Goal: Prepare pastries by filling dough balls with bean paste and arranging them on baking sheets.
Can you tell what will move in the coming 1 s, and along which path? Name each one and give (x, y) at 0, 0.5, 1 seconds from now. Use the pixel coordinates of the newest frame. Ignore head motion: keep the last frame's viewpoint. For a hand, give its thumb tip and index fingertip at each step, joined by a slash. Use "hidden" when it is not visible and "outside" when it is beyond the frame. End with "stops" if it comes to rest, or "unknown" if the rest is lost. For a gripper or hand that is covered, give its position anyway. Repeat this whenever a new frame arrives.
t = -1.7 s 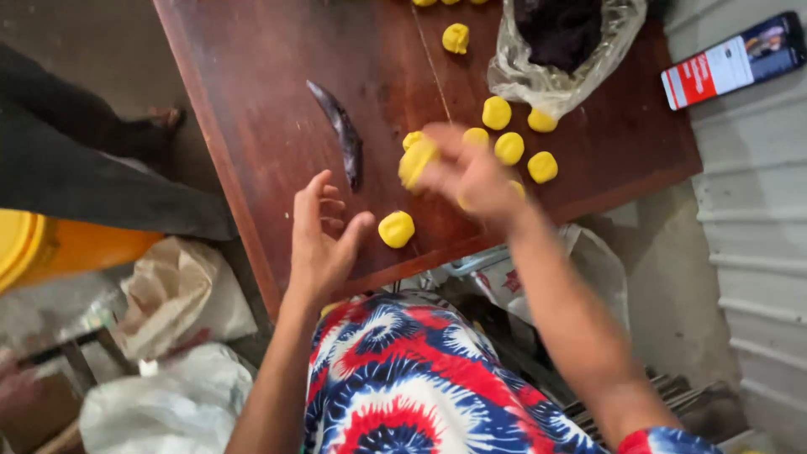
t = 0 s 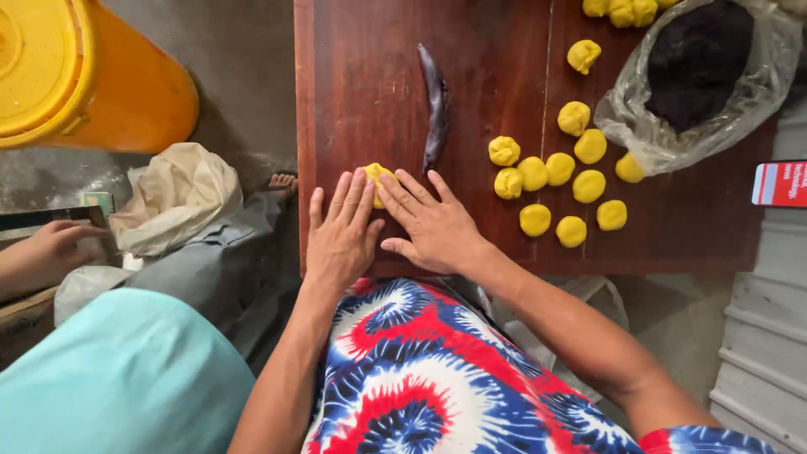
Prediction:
flattened yellow dough piece: (375, 184) (400, 319) hidden
left hand: (382, 220)/(372, 183) (506, 279)/(486, 253) (518, 311)/(522, 299)
right hand: (385, 247)/(383, 190) (511, 267)/(533, 222) outside

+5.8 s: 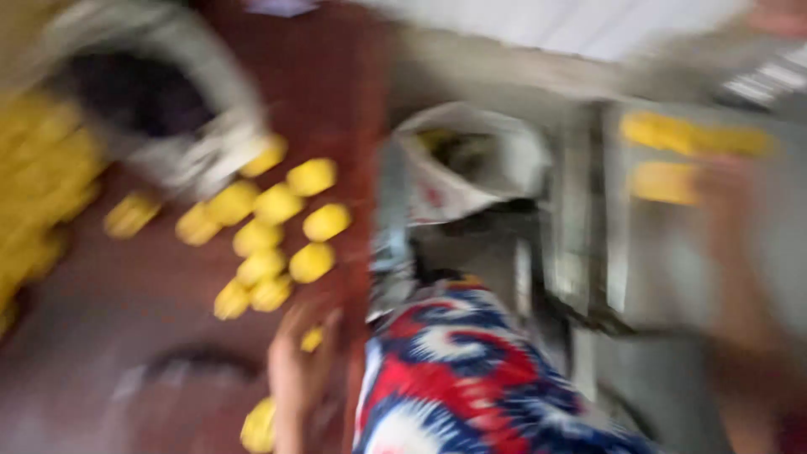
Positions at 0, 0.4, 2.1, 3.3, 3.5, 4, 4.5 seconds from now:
lumpy yellow dough ball: (270, 293) (270, 293) (700, 205) outside stops
lumpy yellow dough ball: (232, 299) (232, 299) hidden outside outside outside outside
left hand: (336, 323)/(334, 304) (230, 356)/(225, 342) unknown
right hand: (706, 183)/(704, 167) (540, 105)/(486, 37) (751, 209)/(749, 189) outside outside outside outside

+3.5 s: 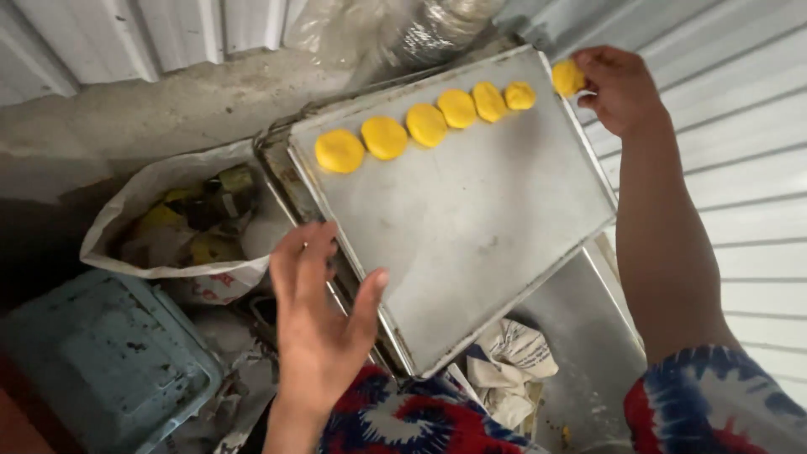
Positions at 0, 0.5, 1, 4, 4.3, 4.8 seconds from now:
yellow dough ball: hidden hidden hidden (413, 160) (346, 135) (359, 162)
lumpy yellow dough ball: (567, 78) (534, 84) (534, 80) (512, 97) stops
left hand: (384, 278)/(337, 224) (262, 389)/(232, 376) (233, 401)/(205, 389) outside outside outside
right hand: (580, 61)/(572, 58) (526, 111)/(520, 74) (522, 91)/(526, 67) (421, 167)/(401, 139) (350, 148)/(332, 131) (369, 175)/(356, 158)

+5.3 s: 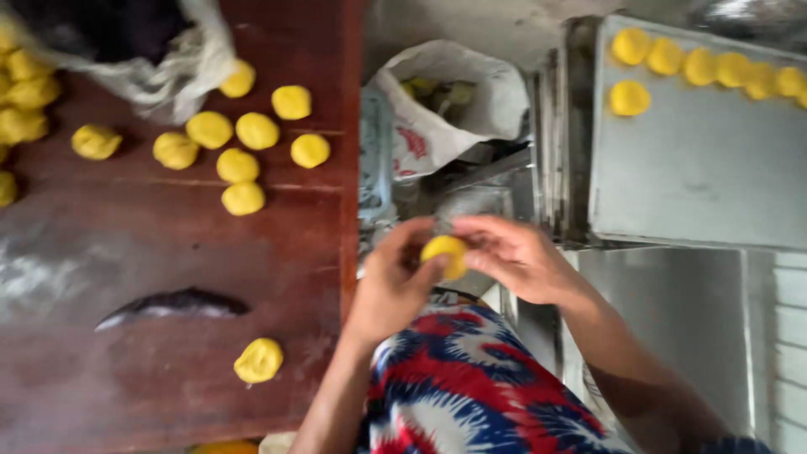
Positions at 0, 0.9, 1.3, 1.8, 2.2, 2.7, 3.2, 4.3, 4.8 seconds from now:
yellow dough ball: (444, 257) (657, 144) (668, 112) (726, 103) stops
yellow dough ball: (242, 198) (257, 204) (313, 226) (504, 219) (719, 195) (721, 134) (749, 122) stops
yellow dough ball: (310, 150) (310, 150) (310, 150) (310, 150) (310, 150) (294, 137) (289, 150) (706, 140) (723, 120)
yellow dough ball: (291, 102) (291, 102) (291, 102) (291, 102) (291, 102) (291, 102) (291, 102) (254, 110) (287, 107)
left hand: (448, 263)/(435, 224) (266, 207)/(245, 198) (318, 232)/(305, 213) (492, 229)/(492, 206) (501, 215)/(504, 163) (319, 168)/(314, 131) (293, 161)/(288, 130) (259, 119)/(247, 91) (301, 115)/(278, 106)
right hand: (469, 261)/(455, 222) (659, 146)/(665, 133) (671, 113)/(678, 94) (585, 205)/(584, 165) (687, 208)/(693, 184) (693, 137)/(693, 125) (719, 122)/(731, 112) (708, 142)/(712, 131) (728, 111)/(747, 96)

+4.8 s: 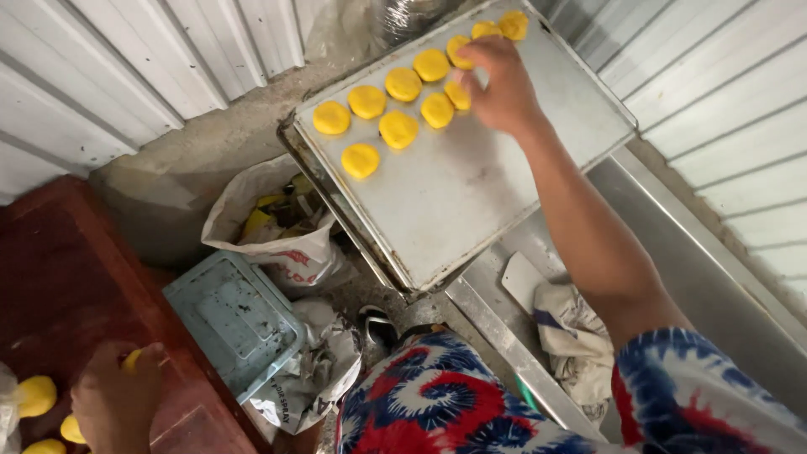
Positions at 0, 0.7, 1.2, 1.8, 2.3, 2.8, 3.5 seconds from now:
yellow dough ball: (398, 129) (398, 129) (398, 129) (391, 134) (384, 137) (393, 134) (393, 134)
yellow dough ball: (438, 110) (413, 111) (417, 111) hidden hidden (426, 111) (423, 116)
yellow dough ball: (132, 361) (147, 364) (147, 371) (154, 371) (157, 370) (160, 370) (224, 323)
left hand: (156, 349)/(133, 357) (165, 355)/(149, 361) (166, 359)/(147, 361) (170, 358)/(155, 358) (172, 359)/(155, 360) (175, 359)/(158, 362) (227, 316)/(215, 310)
right hand: (461, 77)/(461, 58) (417, 122)/(403, 103) (425, 127)/(409, 106) (407, 137)/(397, 127) (401, 127)/(387, 125) (417, 120)/(406, 90) (423, 138)/(418, 105)

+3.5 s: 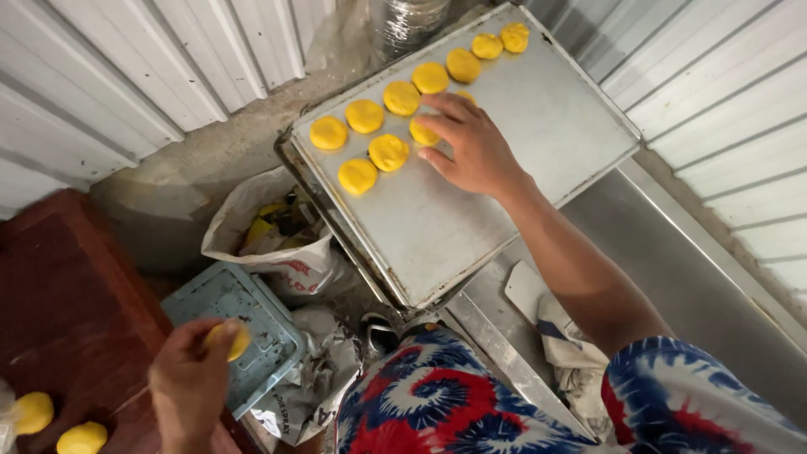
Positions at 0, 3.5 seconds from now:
right hand: (425, 151)/(420, 119) (451, 131)/(449, 97)

